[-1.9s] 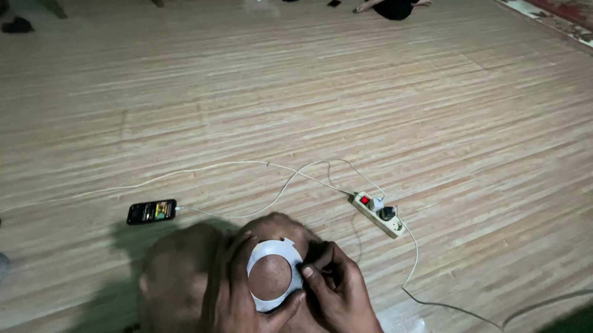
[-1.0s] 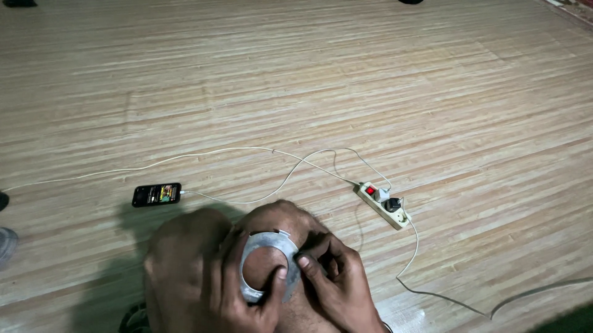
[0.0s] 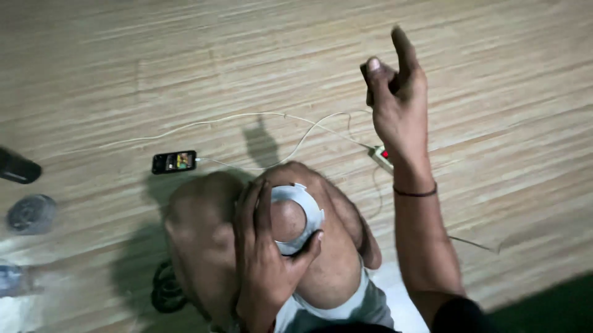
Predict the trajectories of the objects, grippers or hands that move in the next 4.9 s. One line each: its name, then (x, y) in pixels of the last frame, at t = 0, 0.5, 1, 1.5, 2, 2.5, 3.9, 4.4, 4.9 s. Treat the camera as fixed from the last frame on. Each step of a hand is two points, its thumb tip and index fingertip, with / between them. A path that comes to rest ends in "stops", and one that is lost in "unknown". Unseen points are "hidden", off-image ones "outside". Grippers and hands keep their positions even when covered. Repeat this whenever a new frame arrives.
small dark piece of sandpaper: (370, 71) (327, 200) (329, 204) (331, 212) (326, 209) (312, 194) hidden (291, 182) (301, 186)
left hand: (324, 234)/(268, 185) (327, 233)/(274, 186) (323, 232)/(273, 190) (325, 232)/(274, 191) (327, 233)/(270, 191) (318, 227)/(271, 187) (320, 235)/(266, 191) (322, 236)/(273, 194) (319, 235)/(251, 194)
right hand: (372, 65)/(395, 31) (333, 203)/(327, 187) (332, 203)/(330, 204) (332, 212)/(337, 212) (322, 215)/(335, 221) (308, 199)/(326, 204) (300, 181)/(305, 155) (288, 189)/(291, 154) (299, 193)/(297, 156)

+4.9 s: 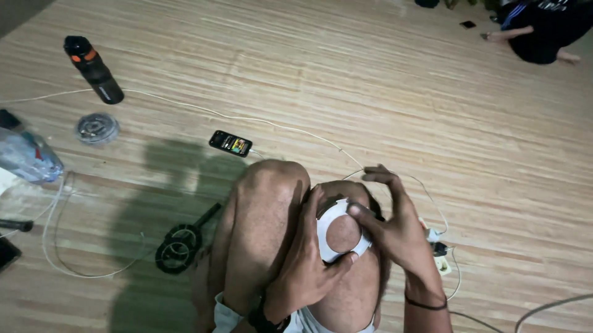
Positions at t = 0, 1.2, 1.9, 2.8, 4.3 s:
flat silver metal ring with tabs: (343, 232) (342, 240) (345, 239) (347, 225) (344, 218)
small dark piece of sandpaper: (355, 207) (358, 205) (386, 199) (406, 223) (375, 230)
left hand: (355, 256)/(316, 192) (349, 268)/(315, 197) (348, 234)/(345, 211) (357, 203)/(348, 196) (349, 197)/(344, 190)
right hand: (351, 212)/(364, 180) (356, 207)/(366, 174) (394, 197)/(391, 203) (410, 229)/(391, 206) (366, 230)/(375, 235)

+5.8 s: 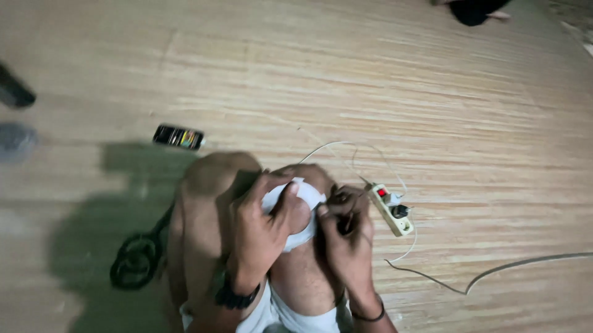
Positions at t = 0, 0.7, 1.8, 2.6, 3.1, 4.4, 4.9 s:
small dark piece of sandpaper: (328, 208) (327, 206) (328, 201) (331, 204) (334, 212) (334, 207) (331, 220)
right hand: (320, 211)/(330, 217) (319, 210)/(329, 213) (320, 205)/(331, 212) (323, 207)/(332, 214) (327, 214)/(335, 224) (327, 211)/(335, 222) (324, 224)/(330, 233)

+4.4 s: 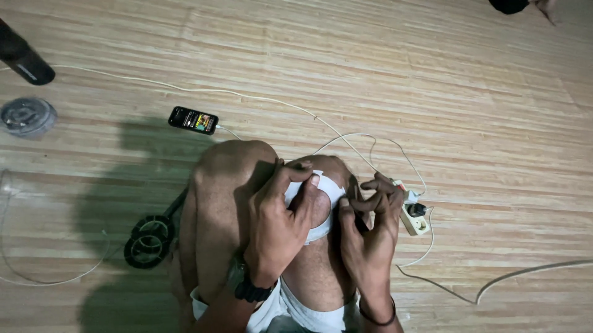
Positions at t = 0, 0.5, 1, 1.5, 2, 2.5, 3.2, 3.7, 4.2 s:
small dark piece of sandpaper: (350, 201) (347, 213) (340, 217) (342, 202) (347, 203) (345, 213) (348, 200) (343, 191) (336, 187)
right hand: (343, 204)/(351, 216) (338, 217)/(344, 227) (333, 222)/(345, 231) (336, 209)/(345, 218) (338, 206)/(344, 216) (336, 216)/(340, 224) (340, 204)/(348, 210) (335, 194)/(347, 202) (329, 193)/(340, 202)

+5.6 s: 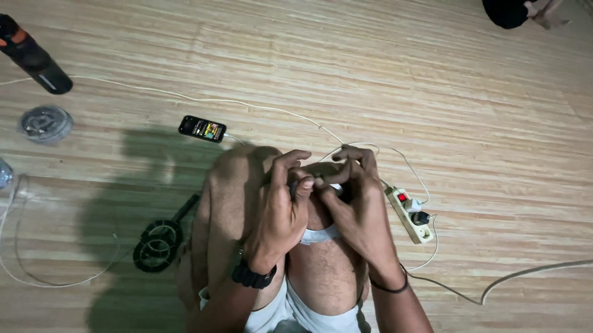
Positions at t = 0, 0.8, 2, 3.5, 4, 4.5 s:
flat silver metal ring with tabs: (317, 211) (317, 212) (321, 211) (320, 202) (320, 197) (286, 193)
small dark piece of sandpaper: (323, 179) (324, 186) (351, 193) (377, 204) (350, 197) (486, 194)
left hand: (313, 177)/(305, 152) (315, 180)/(307, 156) (316, 181)/(304, 153) (287, 198)/(285, 177) unknown
right hand: (320, 189)/(327, 191) (316, 195)/(328, 198) (344, 198)/(355, 206) (357, 200)/(363, 207) (340, 219)/(341, 221) (504, 197)/(543, 176)

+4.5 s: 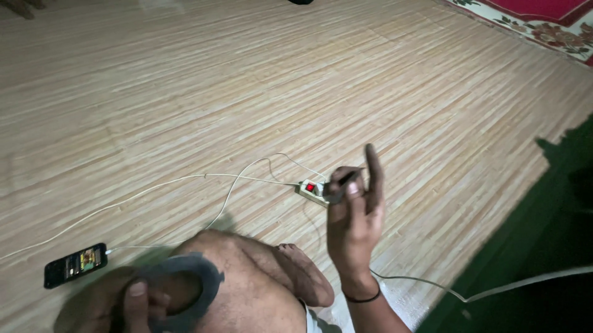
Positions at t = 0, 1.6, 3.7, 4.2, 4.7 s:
flat silver metal ring with tabs: (176, 292) (205, 289) hidden (195, 297) (195, 299)
small dark piece of sandpaper: (339, 188) (249, 269) (250, 266) (242, 264) (235, 279)
right hand: (349, 186)/(370, 146) (242, 280)/(248, 272) (258, 281)/(252, 274) (250, 261)/(245, 257) (226, 284)/(240, 278)

